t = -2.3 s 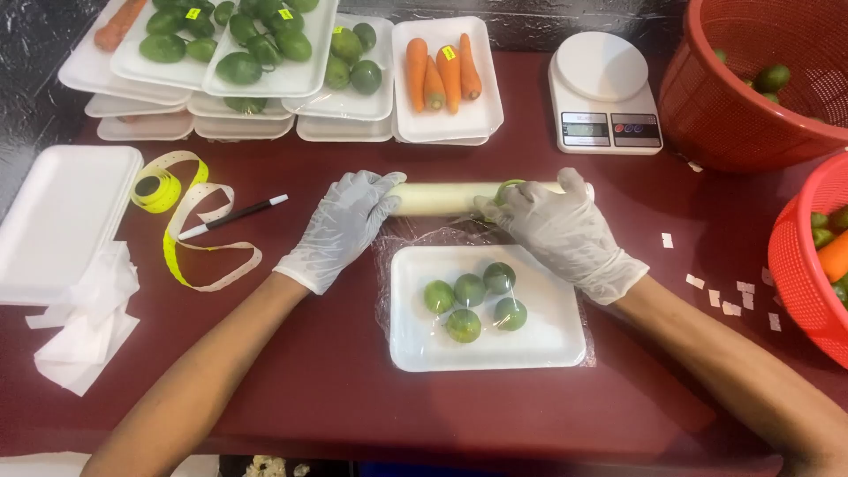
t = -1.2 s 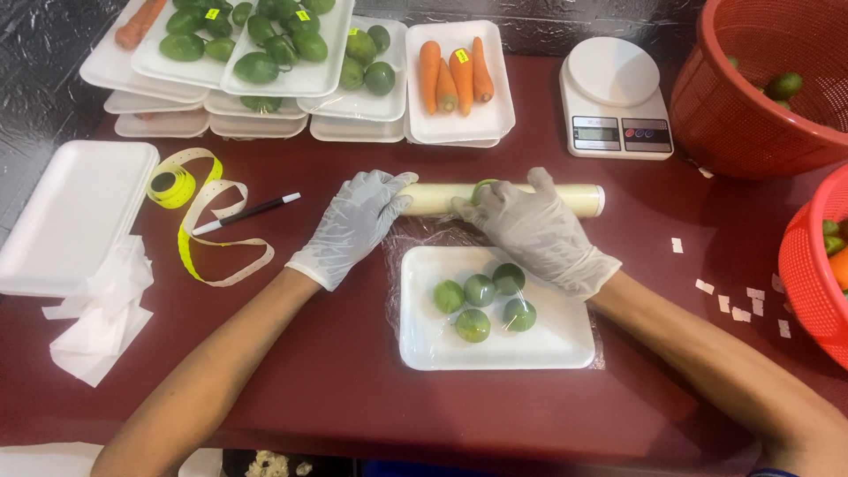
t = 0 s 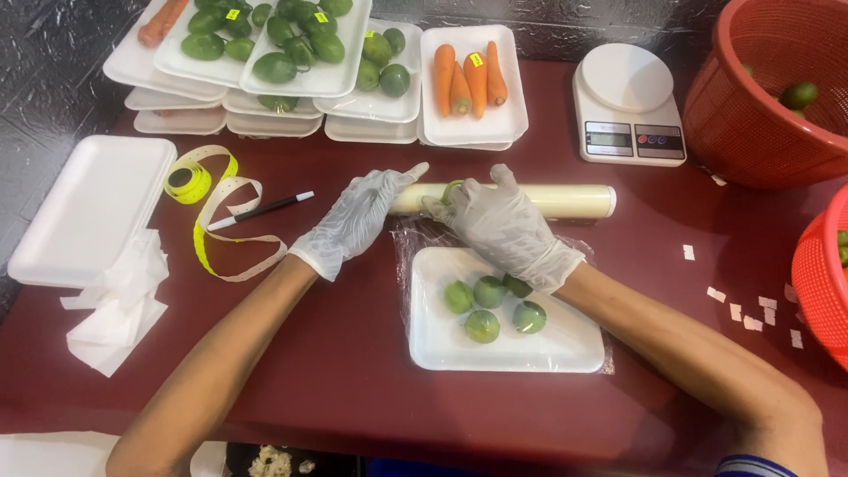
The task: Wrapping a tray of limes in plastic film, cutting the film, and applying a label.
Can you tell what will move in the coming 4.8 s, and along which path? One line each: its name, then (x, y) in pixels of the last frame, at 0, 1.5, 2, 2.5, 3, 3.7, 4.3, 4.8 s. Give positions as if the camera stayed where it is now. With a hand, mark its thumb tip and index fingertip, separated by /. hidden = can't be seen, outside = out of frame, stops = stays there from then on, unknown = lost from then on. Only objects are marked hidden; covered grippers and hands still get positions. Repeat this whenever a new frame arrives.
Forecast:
roll of plastic film: (498, 200) (500, 200) (498, 201) (455, 181) (459, 166) stops
green-handled scissors: (444, 204) (425, 200) (439, 192) (631, 223) (636, 222) (644, 220) stops
left hand: (410, 174)/(423, 186) (409, 172)/(427, 181) (417, 192)/(415, 181) (361, 176)/(381, 150) (439, 249)/(443, 215) (435, 246)/(439, 232) (437, 245)/(440, 235) (430, 251)/(428, 236)
right hand: (454, 214)/(453, 213) (441, 208)/(438, 207) (459, 189)/(452, 191) (635, 248)/(643, 230) (575, 226)/(576, 216) (504, 232)/(503, 213) (468, 243)/(468, 233) (454, 254)/(458, 250)

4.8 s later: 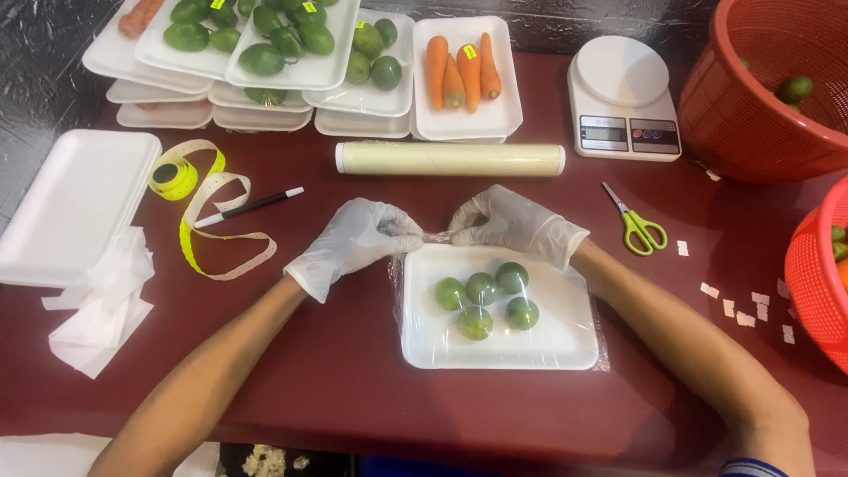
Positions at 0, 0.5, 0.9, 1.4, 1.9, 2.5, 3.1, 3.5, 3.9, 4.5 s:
white foam tray of five limes in plastic film: (498, 306) (496, 306) (496, 304) (489, 299) (489, 299) (485, 299) stops
left hand: (421, 247)/(419, 232) (434, 248)/(428, 236) (430, 245)/(427, 236) (421, 242)/(418, 235) (422, 245)/(420, 239) (418, 243)/(414, 240) (406, 255)/(403, 248) (405, 261)/(402, 252) (406, 270)/(406, 260) (406, 274)/(405, 264)
right hand: (445, 250)/(449, 247) (445, 253)/(451, 251) (490, 251)/(489, 240) (535, 246)/(542, 240) (563, 244)/(563, 236) (563, 270)/(565, 252) (559, 248)/(558, 240) (567, 270)/(560, 234) (564, 264)/(560, 231) (561, 257)/(556, 226)

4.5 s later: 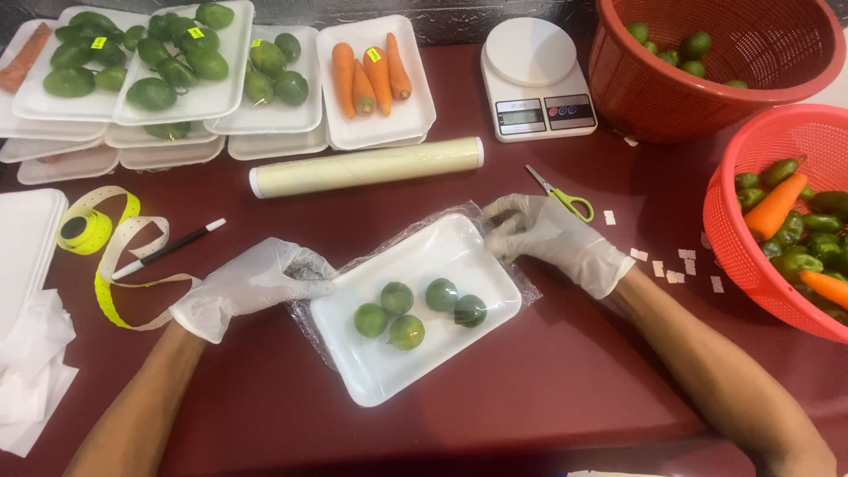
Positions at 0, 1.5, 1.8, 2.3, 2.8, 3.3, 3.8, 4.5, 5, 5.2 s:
white foam tray of five limes in plastic film: (415, 307) (404, 305) (404, 297) (405, 299) (403, 299) (415, 301) (444, 319) (451, 319) stops
left hand: (334, 292)/(336, 281) (322, 310)/(324, 299) (323, 308)/(324, 299) (326, 309)/(328, 298) (323, 310)/(324, 303) (339, 294)/(340, 283) (363, 296)/(367, 277) (361, 286)/(358, 264) (342, 247)/(344, 249) (356, 296)/(342, 244)
right hand: (486, 248)/(480, 218) (499, 283)/(486, 234) (500, 258)/(488, 223) (500, 263)/(484, 223) (481, 258)/(485, 220) (481, 243)/(482, 218) (484, 229)/(488, 223) (494, 228)/(484, 212) (512, 227)/(505, 214) (467, 230)/(459, 208)

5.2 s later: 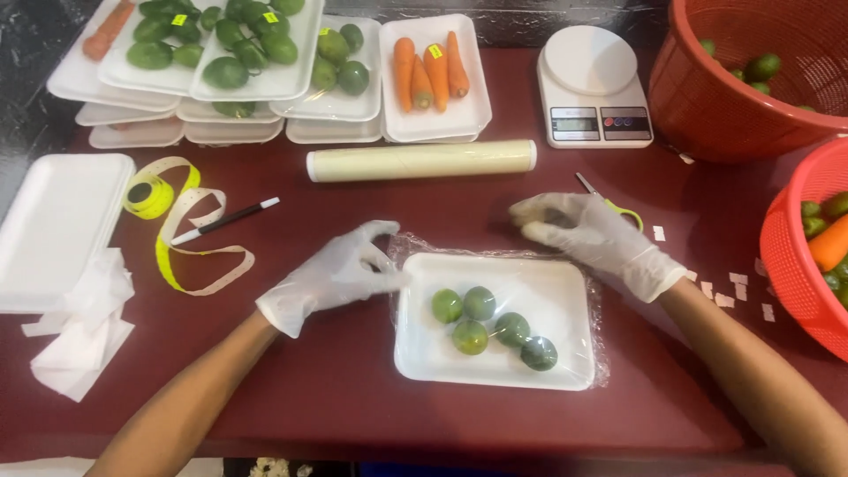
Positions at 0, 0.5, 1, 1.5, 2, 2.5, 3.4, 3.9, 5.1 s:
white foam tray of five limes in plastic film: (494, 321) (504, 350) (506, 351) (505, 350) (506, 348) (503, 349) (490, 345) (491, 348) (466, 365)
left hand: (405, 284)/(392, 233) (396, 238)/(396, 237) (410, 262)/(414, 255) (413, 263)/(418, 261) (421, 266)/(428, 255) (434, 266)/(435, 264) (422, 256)/(426, 255) (425, 256)/(430, 254) (416, 259)/(415, 263)
right hand: (518, 231)/(511, 209) (509, 253)/(495, 248) (435, 260)/(435, 245) (467, 249)/(463, 230) (470, 233)/(458, 215) (451, 245)/(438, 219) (447, 237)/(445, 228) (441, 237)/(449, 232) (448, 267)/(447, 261)

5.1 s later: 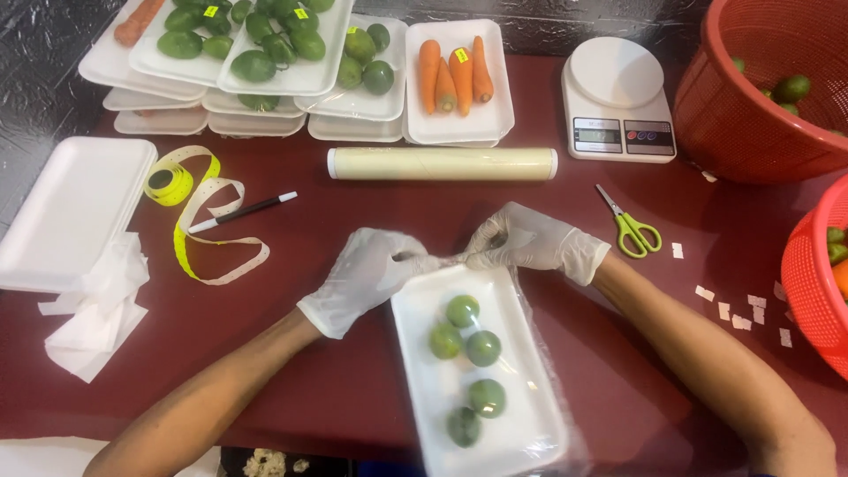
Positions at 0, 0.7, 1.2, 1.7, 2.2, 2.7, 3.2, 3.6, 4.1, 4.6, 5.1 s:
white foam tray of five limes in plastic film: (477, 371) (466, 370) (456, 368) (459, 369) (463, 351) (471, 325) (478, 345) (477, 346) (473, 358) (465, 365) (461, 360)
left hand: (433, 261)/(431, 265) (415, 273)/(417, 267) (415, 254)/(412, 263) (423, 249)/(427, 257) (413, 217)/(426, 221) (427, 253)/(433, 239) (443, 280)/(450, 252) (441, 284)/(449, 257) (441, 256)/(445, 244) (444, 263)/(445, 258) (444, 247)/(444, 251)
right hand: (465, 271)/(463, 264) (465, 270)/(462, 262) (462, 268)/(460, 260) (452, 269)/(452, 258) (461, 252)/(461, 246) (482, 229)/(487, 233) (461, 238)/(463, 233) (466, 234)/(456, 222) (451, 249)/(453, 248) (464, 266)/(464, 249) (444, 254)/(443, 240)

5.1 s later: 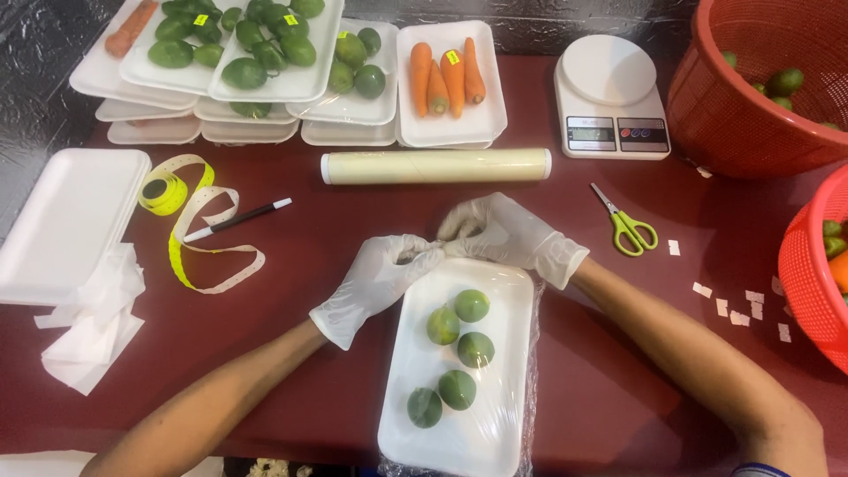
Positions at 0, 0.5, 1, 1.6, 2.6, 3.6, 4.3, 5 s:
white foam tray of five limes in plastic film: (458, 364) (455, 353) (450, 328) (450, 319) (449, 292) (447, 273) (474, 343) (468, 334)
left hand: (439, 251)/(439, 255) (423, 244)/(427, 247) (403, 228)/(407, 233) (399, 221)/(402, 230) (379, 211)/(385, 220) (367, 204)/(372, 214) (430, 252)/(427, 231) (430, 273)/(437, 253)
right hand: (438, 258)/(438, 243) (464, 251)/(466, 242) (483, 238)/(488, 228) (494, 252)/(493, 232) (481, 253)/(493, 236) (501, 286)/(490, 255) (458, 239)/(451, 222) (460, 241)/(465, 235)

